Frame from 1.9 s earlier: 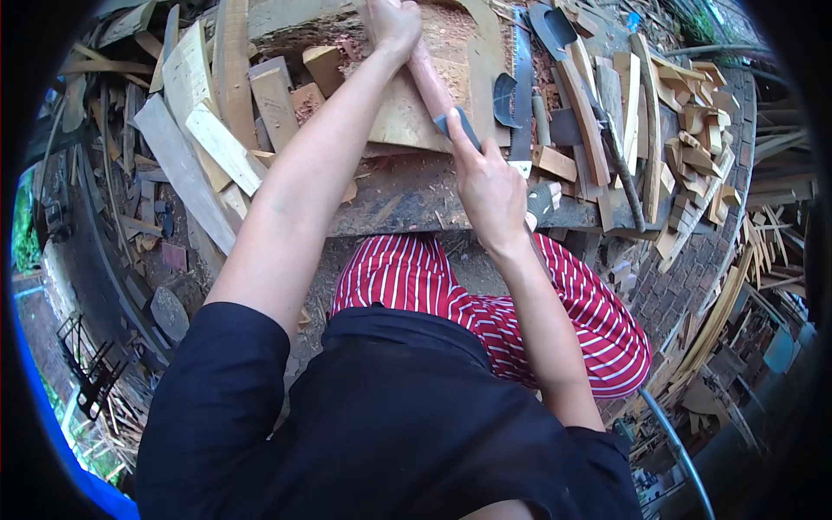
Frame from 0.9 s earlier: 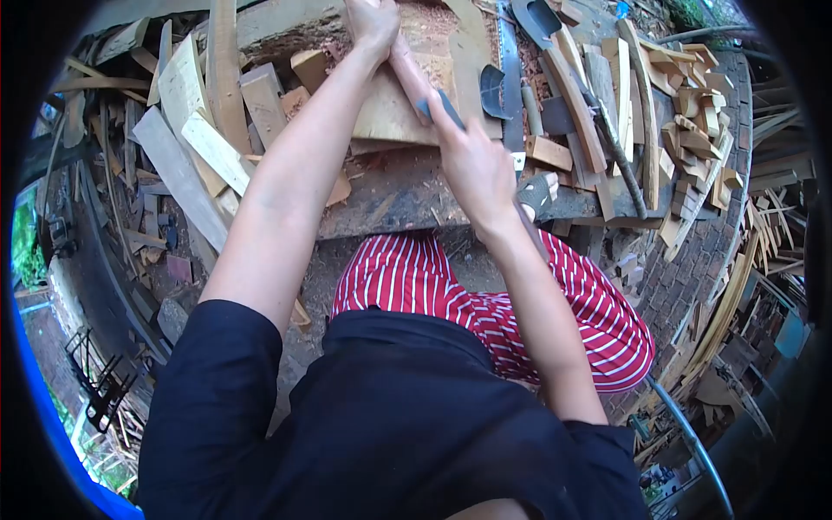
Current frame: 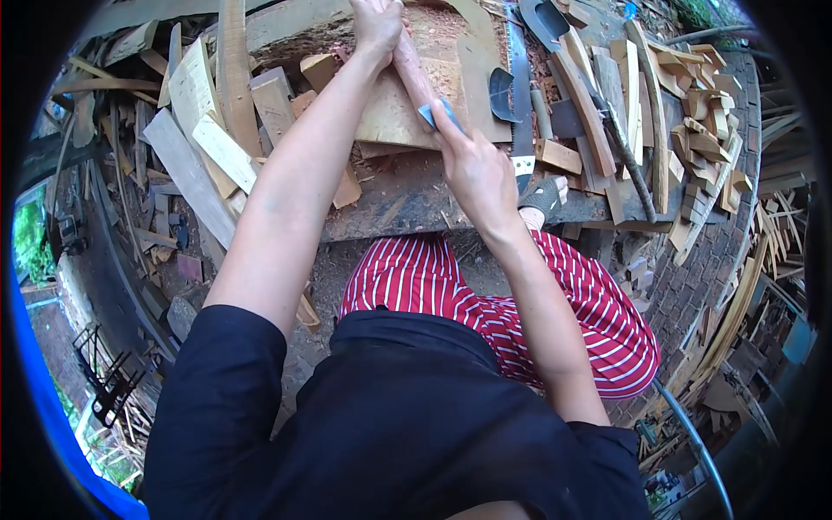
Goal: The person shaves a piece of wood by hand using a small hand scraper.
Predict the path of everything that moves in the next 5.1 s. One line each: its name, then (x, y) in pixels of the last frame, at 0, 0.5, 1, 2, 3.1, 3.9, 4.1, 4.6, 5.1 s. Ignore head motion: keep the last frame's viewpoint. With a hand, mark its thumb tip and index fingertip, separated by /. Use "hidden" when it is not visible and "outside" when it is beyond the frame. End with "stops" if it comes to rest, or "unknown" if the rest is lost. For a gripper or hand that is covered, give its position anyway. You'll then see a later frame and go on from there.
metal-bladed hand scraper: (442, 118) (446, 127) (445, 124) (439, 121) (425, 92) (431, 99) (452, 130) stops
right hand: (443, 140)/(438, 106) (450, 147)/(445, 113) (446, 146)/(440, 111) (444, 144)/(440, 111) (429, 109)/(423, 82) (442, 110)/(432, 85) (457, 148)/(451, 116) (461, 152)/(448, 109) (453, 147)/(446, 112)

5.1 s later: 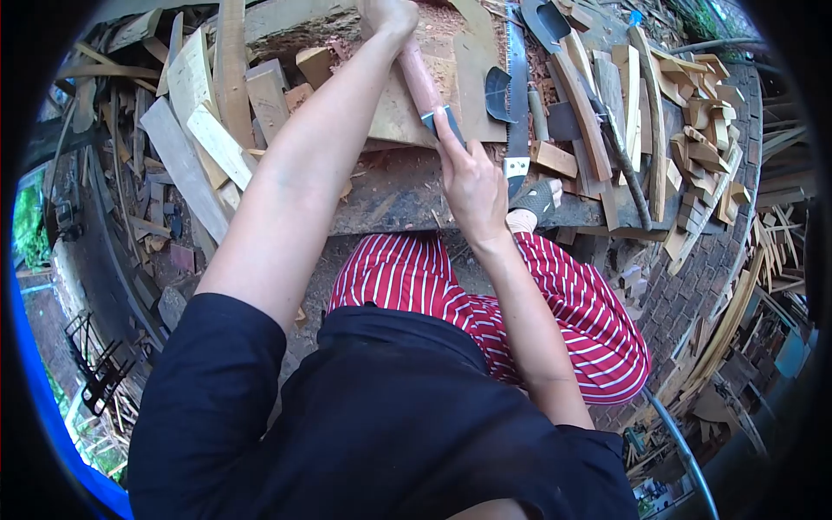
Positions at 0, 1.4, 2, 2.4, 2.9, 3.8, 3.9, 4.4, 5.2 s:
rounded reddish wooden stick: (411, 58) (402, 56) stops
metal-bladed hand scraper: (442, 125) (426, 110) (412, 112) (414, 119) (425, 119) (416, 93) (419, 102) stops
left hand: (394, 0)/outside (397, 3)/outside outside outside outside outside outside outside outside
right hand: (443, 143)/(437, 108) (423, 121)/(420, 92) (417, 123)/(415, 92) (421, 133)/(420, 101) (426, 141)/(423, 102) (416, 114)/(415, 81) (418, 117)/(417, 84) (417, 124)/(414, 88) (422, 115)/(420, 85)

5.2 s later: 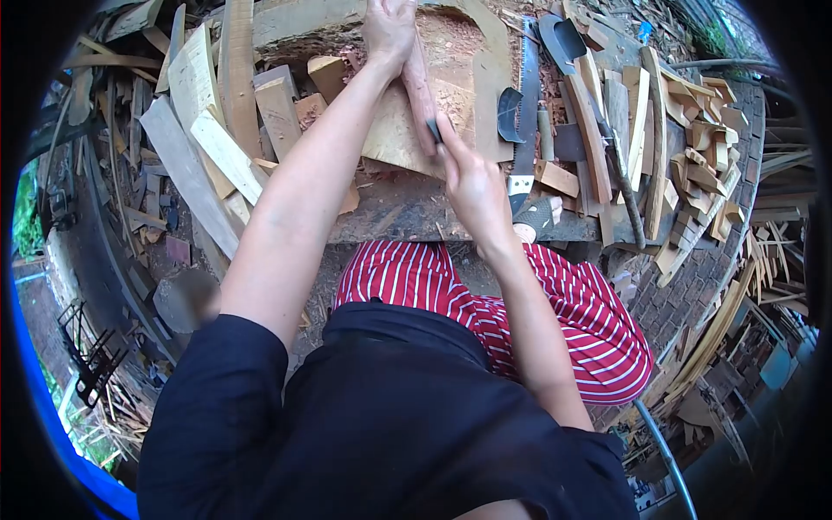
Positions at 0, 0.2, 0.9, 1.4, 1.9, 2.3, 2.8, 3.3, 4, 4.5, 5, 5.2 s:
metal-bladed hand scraper: (437, 131) (433, 126) (447, 152) (450, 152) (446, 136) (455, 152) (449, 133) (443, 126) (447, 130) (442, 134) (435, 118) (435, 106)
right hand: (441, 144)/(440, 111) (438, 144)/(437, 111) (449, 176)/(446, 142) (448, 166)/(450, 131) (448, 152)/(452, 120) (452, 174)/(457, 141) (446, 157)/(451, 123) (443, 151)/(451, 117) (453, 152)/(453, 121) (447, 145)/(447, 116) (443, 136)/(439, 106) (443, 126)/(440, 97)

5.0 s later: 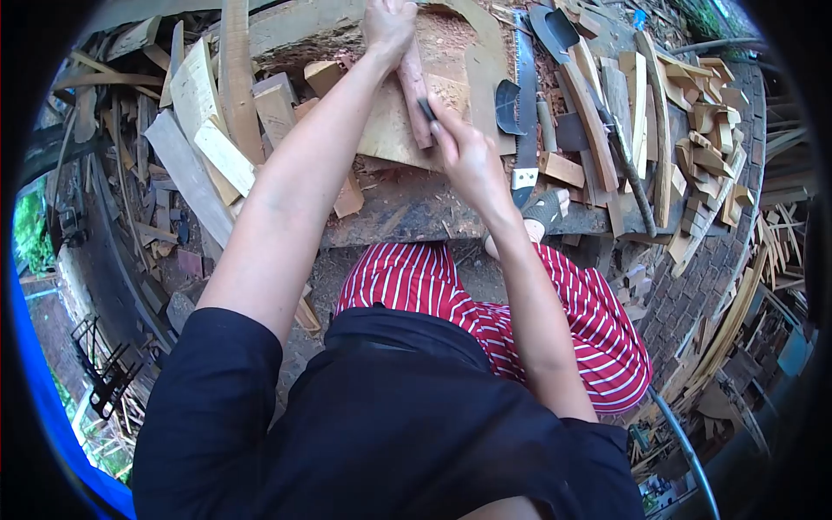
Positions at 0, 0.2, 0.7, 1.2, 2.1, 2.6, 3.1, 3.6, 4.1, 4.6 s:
rounded reddish wooden stick: (410, 70) (413, 70) (426, 73) (430, 76) (433, 72) (433, 74) (432, 75) (426, 73) (424, 72) (419, 67)
metal-bladed hand scraper: (429, 112) (428, 100) (440, 112) (444, 131) (458, 134) (452, 99) (458, 126) (449, 130) (448, 126) (439, 91)
left hand: (408, 1)/outside (411, 0)/outside (422, 8)/outside (428, 6)/outside (419, 10)/outside stops
right hand: (438, 128)/(432, 99) (438, 119)/(433, 92) (443, 139)/(441, 102) (447, 149)/(442, 113) (455, 149)/(456, 117) (453, 129)/(453, 97) (456, 140)/(455, 111) (452, 150)/(453, 119) (453, 147)/(452, 119) (447, 114)/(446, 91)

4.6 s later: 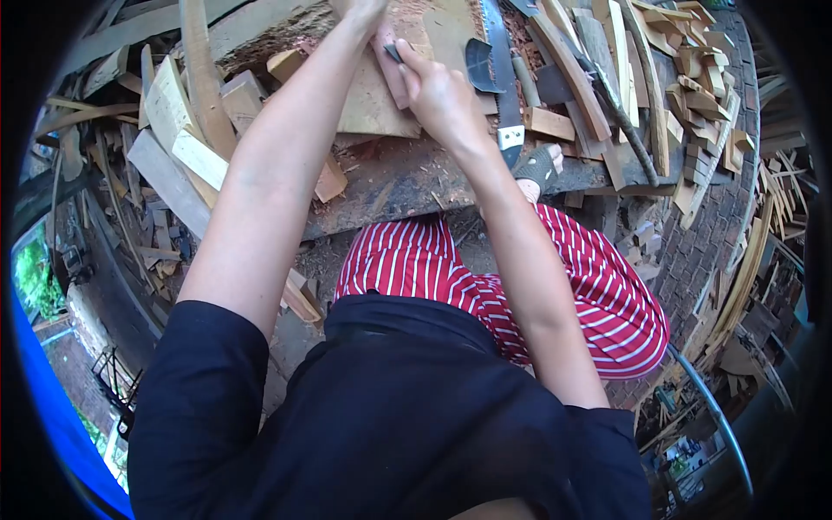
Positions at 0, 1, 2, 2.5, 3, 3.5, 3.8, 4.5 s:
metal-bladed hand scraper: (397, 56) (402, 62) (404, 68) (412, 97) (411, 73) (407, 69) (415, 81) (405, 77)
right hand: (408, 77)/(405, 54) (410, 92)/(402, 58) (412, 93)/(404, 60) (418, 112)/(416, 78) (415, 98)/(409, 64) (409, 93)/(406, 60) (416, 99)/(412, 69) (415, 103)/(409, 72)

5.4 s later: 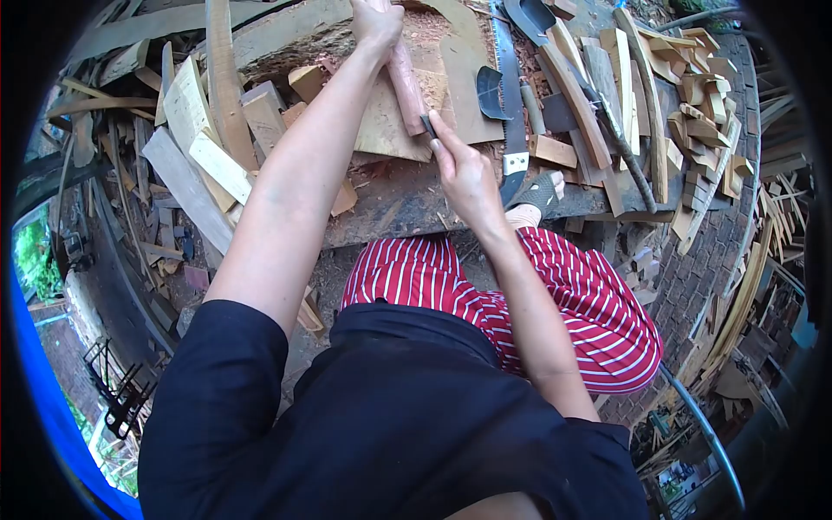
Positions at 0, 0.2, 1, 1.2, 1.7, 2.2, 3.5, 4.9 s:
metal-bladed hand scraper: (430, 129) (429, 124) (416, 93) (424, 128) (427, 123) (434, 128) (470, 127) (426, 111)
left hand: (392, 9)/outside (394, 9)/(383, 2) (390, 5)/outside (388, 7)/(377, 1) (393, 10)/outside (395, 12)/outside (388, 12)/outside (374, 12)/(355, 6)
right hand: (434, 143)/(431, 117) (436, 142)/(433, 119) (421, 113)/(420, 87) (427, 132)/(424, 106) (431, 142)/(426, 110) (437, 146)/(429, 110) (451, 130)/(473, 97) (433, 135)/(430, 101)

